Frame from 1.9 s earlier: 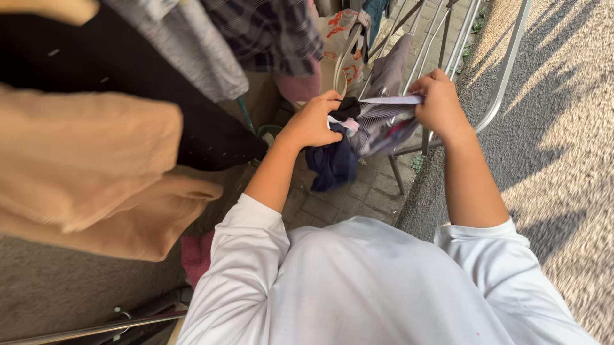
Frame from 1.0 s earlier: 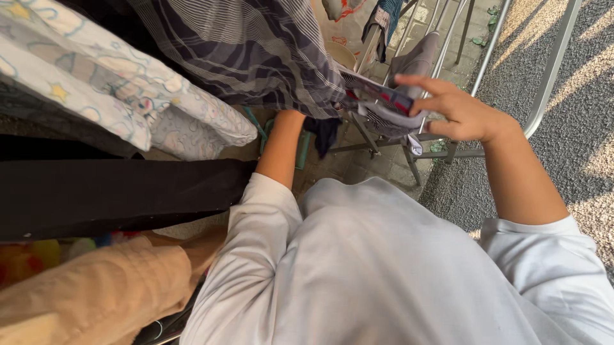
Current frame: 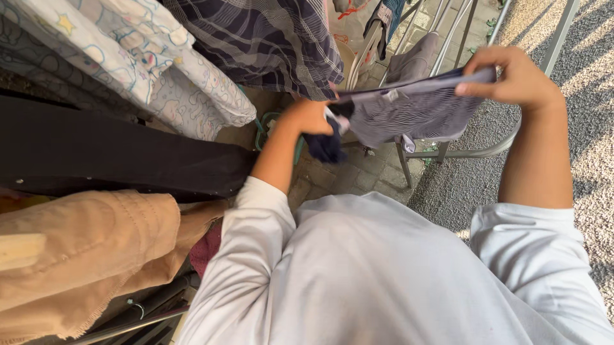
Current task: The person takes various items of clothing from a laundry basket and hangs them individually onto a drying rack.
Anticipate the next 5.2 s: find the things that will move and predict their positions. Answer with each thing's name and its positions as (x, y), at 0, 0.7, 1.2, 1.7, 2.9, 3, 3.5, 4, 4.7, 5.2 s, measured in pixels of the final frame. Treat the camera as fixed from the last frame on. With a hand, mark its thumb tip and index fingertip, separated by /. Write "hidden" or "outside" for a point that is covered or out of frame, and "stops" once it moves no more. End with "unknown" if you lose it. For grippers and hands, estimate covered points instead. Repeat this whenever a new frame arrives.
striped underwear: (413, 111) (375, 94) (384, 50) (366, 31) (374, 56) stops
navy blue underwear: (324, 144) (311, 124) (326, 117) (343, 110) (447, 150) (455, 159) (416, 167) (423, 175) (415, 160) (423, 153)
black underwear with white waistband: (342, 110) (348, 74) (353, 46) (351, 54) (412, 142) (421, 152) (399, 137) (404, 141) (423, 120) (446, 112)
pink patterned underwear: (341, 123) (348, 89) (353, 63) (360, 65) (385, 149) (396, 158) (374, 141) (383, 148) (396, 131) (398, 125)
left hand: (333, 131)/(337, 101) (286, 73)/(276, 55) (354, 64)/(345, 35) (356, 74)/(343, 42) (408, 134)/(411, 139) (417, 135)/(424, 145) (394, 121)/(400, 125) (402, 130)/(405, 125) (402, 125)/(408, 116) (384, 109)/(394, 97)
right hand: (460, 94)/(466, 84) (422, 100)/(427, 95) (426, 38)/(427, 29) (376, 55)/(378, 48) (459, 130)/(466, 130) (458, 132)/(466, 128) (447, 155)/(448, 151) (456, 150)/(456, 143) (424, 129)/(433, 109) (481, 98)/(482, 92)

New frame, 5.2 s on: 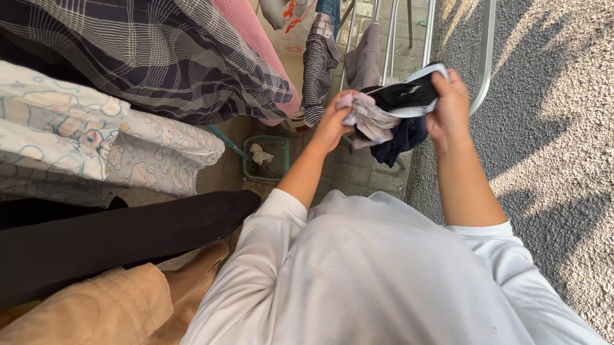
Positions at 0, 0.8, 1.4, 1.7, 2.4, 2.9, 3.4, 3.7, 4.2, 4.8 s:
black underwear with white waistband: (407, 94) (401, 103) (381, 95) (398, 69) outside outside outside outside outside outside
pink patterned underwear: (367, 119) (358, 154) (327, 119) (307, 97) (313, 5) (314, 12) (323, 12) (323, 2) outside (325, 9)
left hand: (349, 107)/(355, 93) (387, 121)/(373, 104) (302, 81)/(295, 57) (315, 75)/(317, 57) outside (381, 18)/(360, 31) outside outside outside (369, 18)/(358, 32)
right hand: (434, 73)/(434, 66) (423, 94)/(411, 60) (456, 90)/(455, 72) (474, 1)/outside outside outside (389, 6)/(388, 25) outside outside outside

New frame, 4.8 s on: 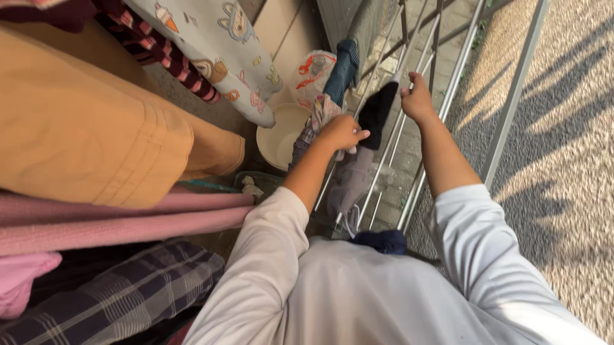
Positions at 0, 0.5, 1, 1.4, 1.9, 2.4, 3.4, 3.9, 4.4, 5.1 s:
black underwear with white waistband: (378, 113) (394, 113) (408, 92) (405, 79) (402, 105) (409, 90) (383, 108) (393, 91) stops
pink patterned underwear: (323, 113) (339, 140) (341, 155) (335, 161) (331, 124) (315, 105) (328, 97) (351, 92) (362, 131) (388, 127)
left hand: (366, 134)/(353, 142) (367, 137)/(355, 137) (353, 126)/(348, 121) (361, 137)/(351, 130) (359, 91)/(352, 69) (338, 48)/(339, 43) (376, 132)/(361, 130) (354, 91)/(357, 77) (325, 110)/(323, 105) (330, 97)/(324, 90)
right hand: (404, 86)/(410, 74) (403, 80)/(417, 75) (422, 46)/(430, 47) (422, 42)/(424, 36) (433, 76)/(444, 54) (459, 85)/(471, 81) (382, 95)/(389, 75) (361, 110)/(355, 88) (408, 130)/(412, 125) (454, 130)/(461, 120)

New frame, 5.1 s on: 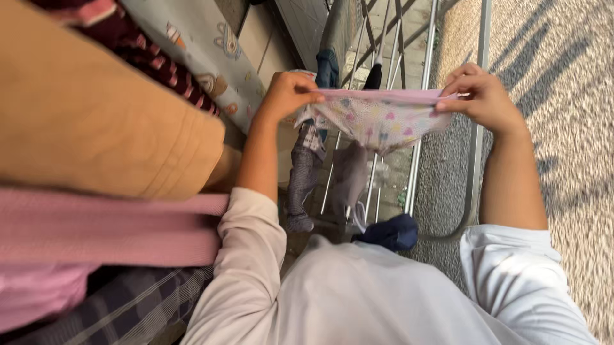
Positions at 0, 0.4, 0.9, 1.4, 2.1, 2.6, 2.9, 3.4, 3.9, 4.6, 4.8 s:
pink patterned underwear: (379, 117) (390, 13) (375, 54) (378, 54) (381, 63) (395, 39) (393, 72) (412, 63) outside (420, 13) (419, 12)
left hand: (320, 99)/(314, 94) (344, 17)/(346, 4) (372, 70)/(369, 66) (372, 67)/(372, 53) (379, 65)/(375, 55) (401, 34)/(392, 15) (400, 24)/(391, 37) (412, 13)/(400, 33) (412, 21)/(403, 15) (398, 53)/(397, 40) (396, 74)/(398, 61)
right hand: (439, 108)/(443, 98) (453, 8)/(453, 3) (394, 68)/(395, 47) (383, 48)/(382, 43) (389, 20)/(395, 25) outside (427, 55)/(427, 53) (450, 22)/(448, 18) outside (432, 11)/outside (426, 47)/(434, 32)

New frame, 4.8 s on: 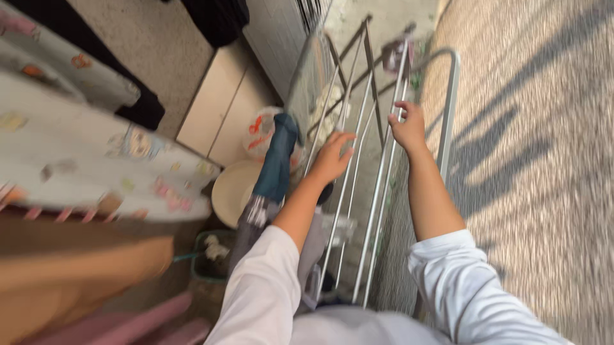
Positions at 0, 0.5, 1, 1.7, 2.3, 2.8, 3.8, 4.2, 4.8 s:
navy blue underwear: (336, 312) (336, 312) (342, 327) outside (303, 294) outside (347, 74) hidden hidden
left hand: (351, 152)/(354, 139) (333, 283)/(340, 271) (326, 340)/(334, 316) outside (256, 184)/(252, 174) (307, 53)/(279, 15) (277, 196)/(266, 172) outside outside
right hand: (389, 118)/(397, 104) (360, 282)/(364, 270) (358, 333)/(369, 328) outside outside/(336, 327) outside (309, 146)/(306, 141) outside outside

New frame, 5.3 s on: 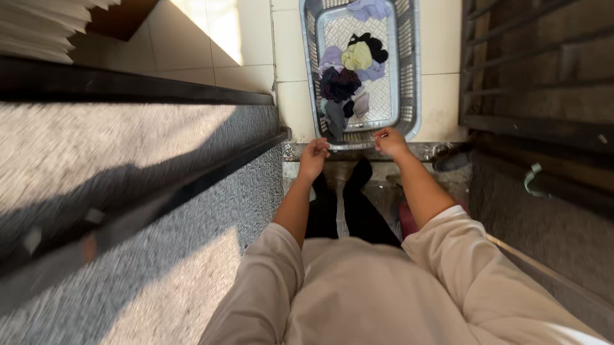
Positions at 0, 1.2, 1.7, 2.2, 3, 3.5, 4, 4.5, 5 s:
bunch of dark garments: (339, 88) (329, 84) (330, 83) (361, 79) (485, 224) outside outside outside outside
lavender underwear: (371, 71) (371, 71) (367, 78) (409, 87) outside outside outside outside outside
left hand: (326, 145)/(328, 134) (314, 80)/(313, 83) (324, 86)/(323, 86) (376, 97)/(355, 70) (529, 319)/(560, 304) outside outside outside outside
right hand: (373, 135)/(372, 133) (372, 92)/(374, 91) (365, 90)/(368, 87) (418, 86)/(417, 78) outside outside outside outside outside

